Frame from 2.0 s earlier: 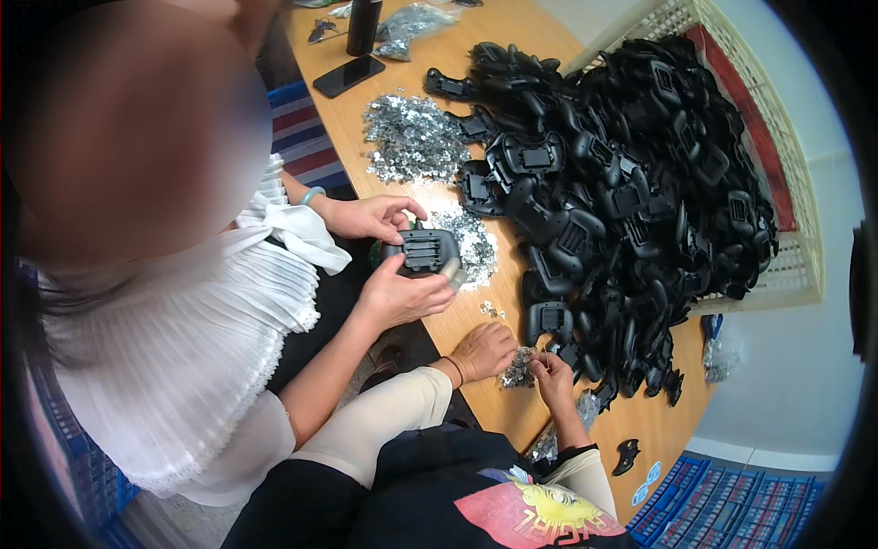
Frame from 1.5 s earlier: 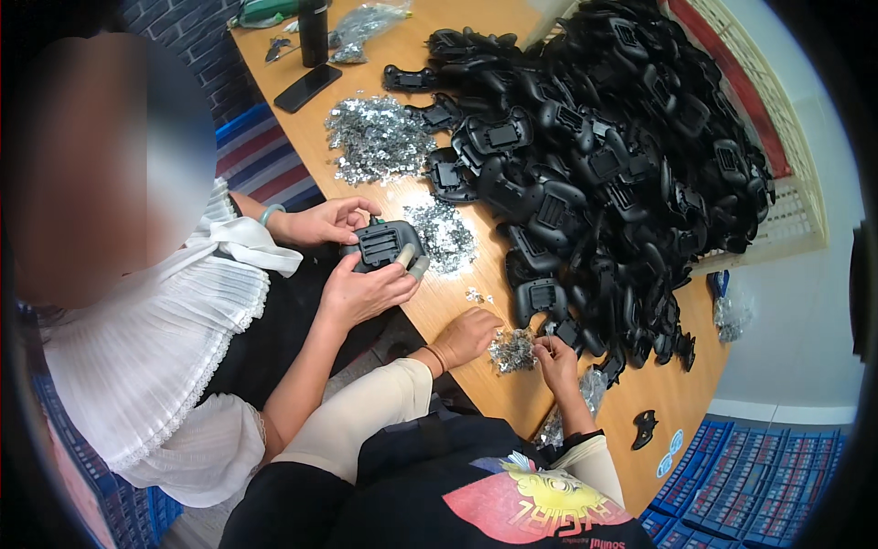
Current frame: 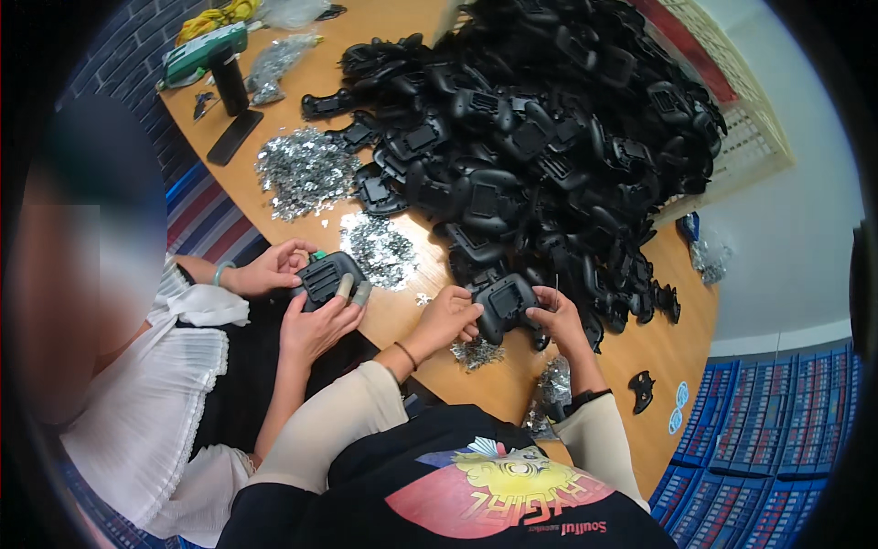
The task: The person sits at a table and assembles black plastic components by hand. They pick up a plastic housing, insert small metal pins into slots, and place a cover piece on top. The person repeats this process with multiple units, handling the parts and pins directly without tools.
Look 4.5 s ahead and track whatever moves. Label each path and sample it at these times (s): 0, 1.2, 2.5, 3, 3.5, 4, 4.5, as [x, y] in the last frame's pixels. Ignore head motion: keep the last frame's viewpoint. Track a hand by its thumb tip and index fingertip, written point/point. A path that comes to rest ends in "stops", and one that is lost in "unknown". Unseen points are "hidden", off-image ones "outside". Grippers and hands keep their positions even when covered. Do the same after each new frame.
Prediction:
black plastic controller housing: [503, 303] [571, 277] [374, 331] [328, 349] [323, 351] [366, 309] [435, 311]
thin metal pick tool: [557, 287] [663, 265] hidden hidden hidden [421, 237] hidden
small metal battery contact: hidden hidden hidden hidden [328, 203] [373, 275] hidden
left hand: [481, 309]/[473, 300] [534, 312]/[537, 254] [369, 340]/[351, 302] [331, 362]/[337, 343] [323, 365]/[323, 341] [355, 321]/[366, 307] [428, 322]/[431, 295]
right hand: [530, 313]/[535, 290] [612, 287]/[612, 249] [380, 203]/[380, 201] [339, 206]/[336, 206] [331, 200]/[335, 196] [377, 282]/[377, 263] [445, 303]/[445, 277]

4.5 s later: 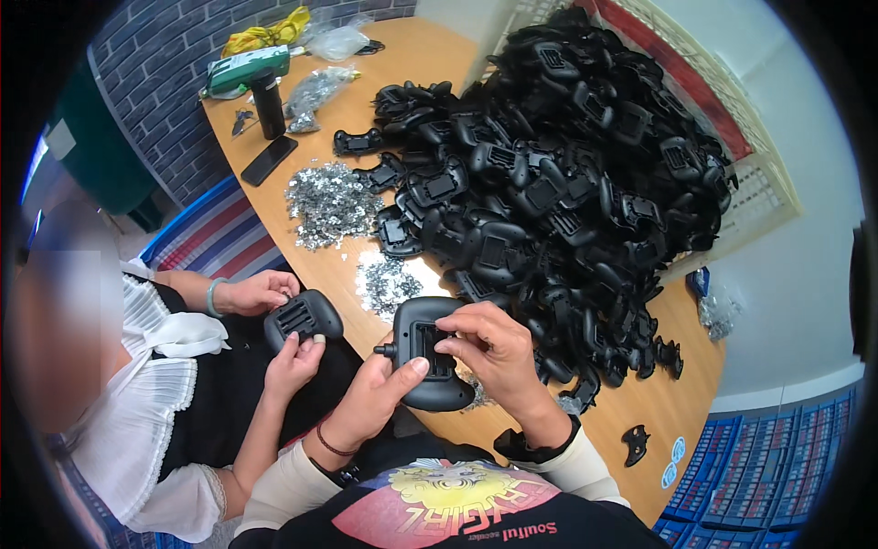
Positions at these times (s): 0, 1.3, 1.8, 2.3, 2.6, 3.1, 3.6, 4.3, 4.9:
black plastic controller housing: [429, 353] [450, 352] [458, 355] [461, 362] [461, 365] [466, 369] [470, 368] [479, 365] [488, 355]
thin metal pick tool: hidden [478, 343] [506, 341] [496, 342] [492, 365] [516, 347] [522, 353] [569, 341] [586, 355]
small metal battery contact: hidden [459, 336] [475, 340] [472, 335] [470, 340] [475, 339] [482, 340] [508, 340] [526, 338]
left hand: [422, 362]/[430, 338] [450, 367]/[453, 339] [457, 381]/[457, 337] [439, 362]/[463, 363] [442, 364]/[463, 369] [451, 375]/[464, 358] [453, 369]/[472, 365] [459, 380]/[478, 350] [464, 374]/[481, 341]
right hand: [440, 347]/[442, 323] [472, 342]/[476, 333] [481, 339]/[488, 331] [479, 336]/[484, 327] [479, 349]/[481, 337] [484, 349]/[483, 333] [488, 347]/[489, 332] [511, 349]/[512, 333] [531, 354]/[532, 337]

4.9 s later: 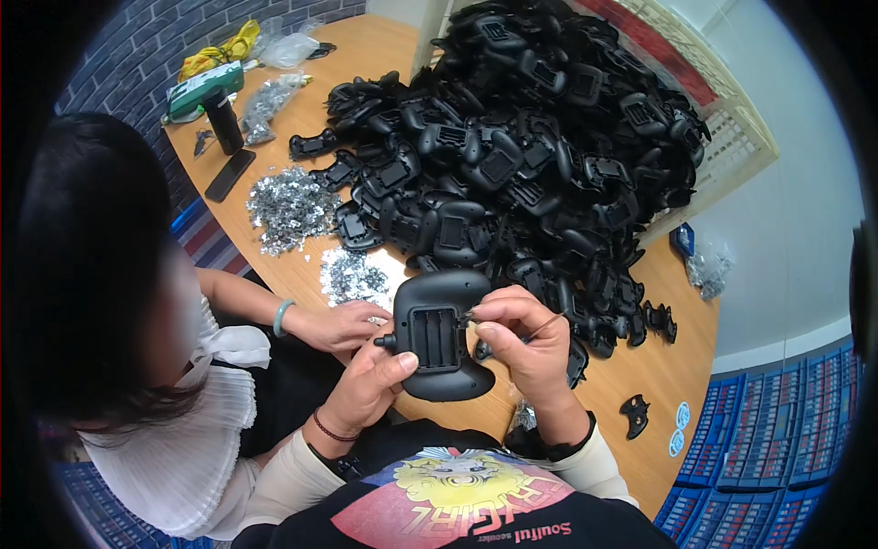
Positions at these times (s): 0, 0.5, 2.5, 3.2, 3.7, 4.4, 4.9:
black plastic controller housing: [438, 338] [428, 307] [434, 328] [436, 325] [432, 329] [441, 336] [445, 339]
thin metal pick tool: [539, 328] [532, 283] hidden [486, 327] [479, 332] [494, 342] [497, 347]
small metal battery contact: [471, 316] [481, 263] [454, 310] hidden hidden hidden hidden
left hand: [412, 359]/[432, 324] [442, 354]/[425, 303] [426, 352]/[435, 308] [437, 358]/[435, 308] [436, 356]/[435, 308] [446, 365]/[445, 314] [450, 367]/[447, 317]
right hand: [478, 332]/[476, 314] [490, 273]/[491, 262] [464, 322]/[465, 305] [473, 324]/[474, 308] [468, 325]/[465, 312] [477, 334]/[477, 317] [478, 335]/[478, 319]

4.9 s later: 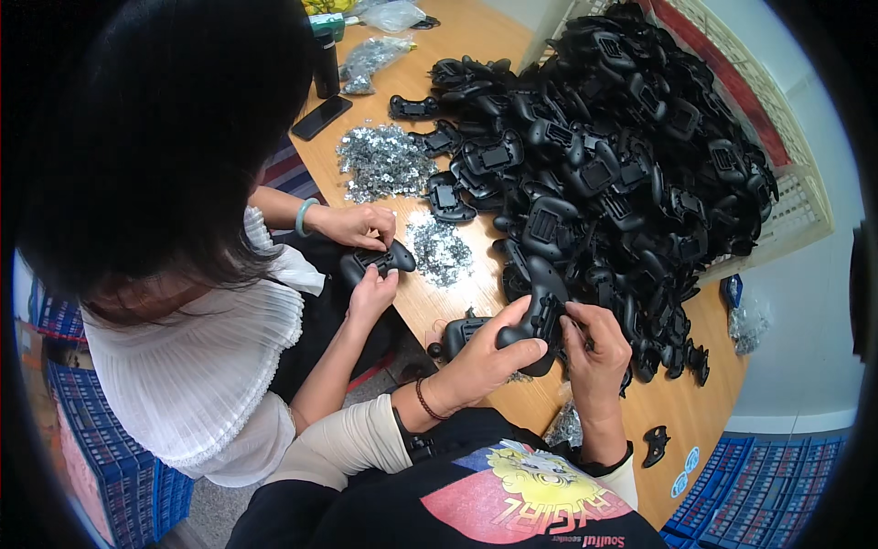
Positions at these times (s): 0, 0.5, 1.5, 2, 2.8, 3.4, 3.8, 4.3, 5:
black plastic controller housing: [539, 318] [541, 319] [544, 319] [544, 321] [551, 340] [554, 342] [556, 340] [577, 360] [564, 435]
thin metal pick tool: [584, 336] [586, 334] [586, 335] [594, 337] [666, 342] [656, 347] [659, 353] [676, 382] [628, 404]
small metal battery contact: hidden hidden hidden hidden [608, 342] [600, 336] [605, 338] [628, 367] [607, 385]
right hand: [568, 322]/[574, 306] [571, 321]/[577, 304] [571, 324]/[577, 308] [576, 327]/[580, 313] [621, 350]/[614, 330] [604, 346]/[604, 328] [609, 350]/[608, 332] [630, 381]/[631, 363] [610, 398]/[614, 387]

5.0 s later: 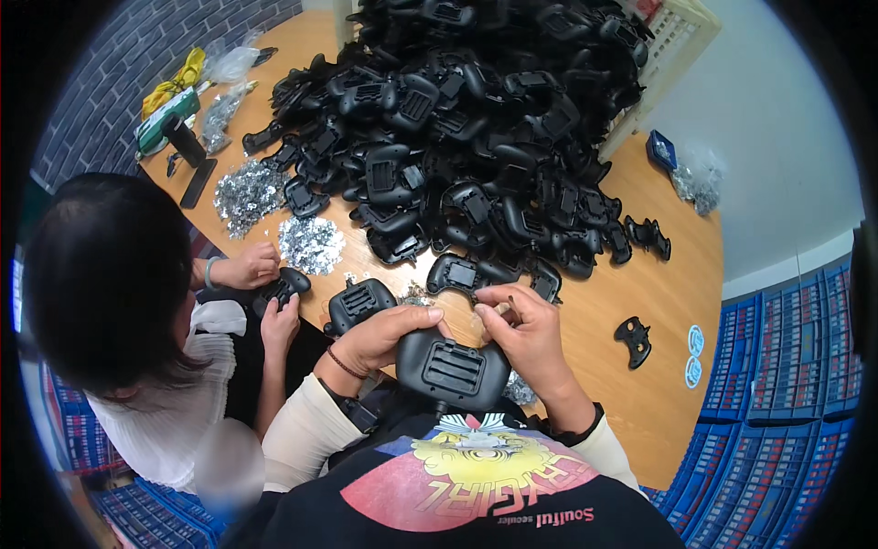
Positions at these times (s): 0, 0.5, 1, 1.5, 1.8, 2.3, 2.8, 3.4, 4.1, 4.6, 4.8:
black plastic controller housing: [451, 368] [485, 360] [468, 339] [470, 339] [469, 345] stops
thin metal pick tool: [513, 309] [553, 341] [566, 314] [535, 321] [520, 329] [503, 344] [497, 351] [531, 317] [513, 310] [523, 303] [520, 305]
small metal battery contact: [473, 298] [511, 340] [514, 308] [490, 316] [484, 320] hidden hidden [487, 321] hidden hidden hidden
left hand: [435, 308]/[453, 328] [475, 373]/[490, 351] [460, 341]/[470, 306] [462, 337]/[472, 309] [461, 336]/[472, 313] [459, 335]/[470, 316] stops
right hand: [485, 310]/[485, 296] [515, 345]/[514, 336] [523, 319]/[523, 306] [498, 325]/[496, 312] [494, 328]/[492, 316] [488, 333]/[484, 320] [489, 333]/[483, 320] [492, 329]/[493, 313] [488, 321]/[491, 317] stops

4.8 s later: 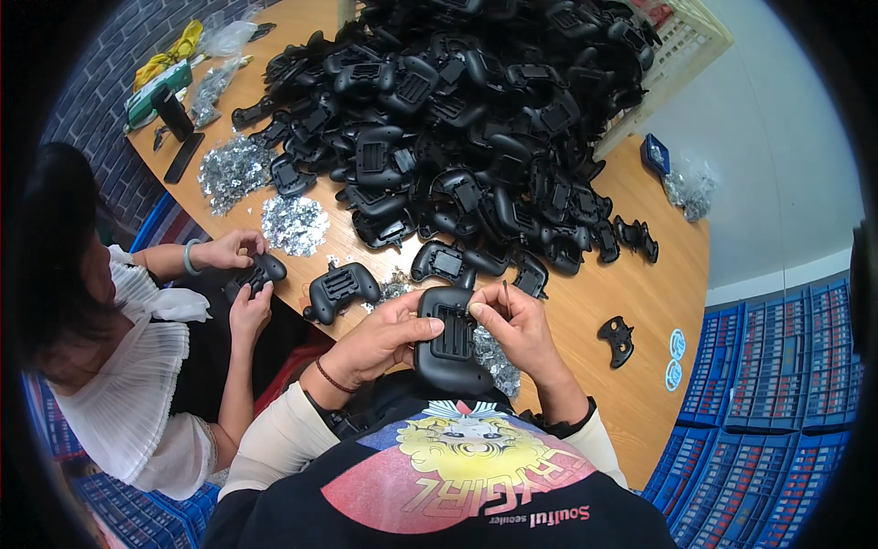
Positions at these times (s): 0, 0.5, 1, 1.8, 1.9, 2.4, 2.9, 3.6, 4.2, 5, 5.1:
black plastic controller housing: [450, 338] [448, 336] [449, 337] [437, 272] [442, 277] [452, 315] [441, 284] stops
thin metal pick tool: [506, 296] [498, 319] hidden hidden hidden [537, 231] [523, 265] [501, 277] stops
small metal battery contact: hidden hidden hidden [499, 310] [500, 293] [500, 261] [488, 273] [475, 273] [476, 272] hidden hidden
left hand: [439, 322]/[452, 300] [432, 333]/[449, 295] [420, 338]/[443, 291] [409, 306]/[413, 250] [405, 310]/[422, 259] [425, 314]/[450, 283] [421, 300]/[424, 247] [424, 305]/[423, 249] [431, 306]/[426, 251] stops
right hand: [473, 307]/[475, 308] [473, 316]/[477, 310] [475, 321]/[479, 315] [512, 306]/[506, 306] [513, 292]/[508, 294] [511, 265]/[503, 270] [495, 276]/[493, 272] [481, 281]/[488, 274] stops

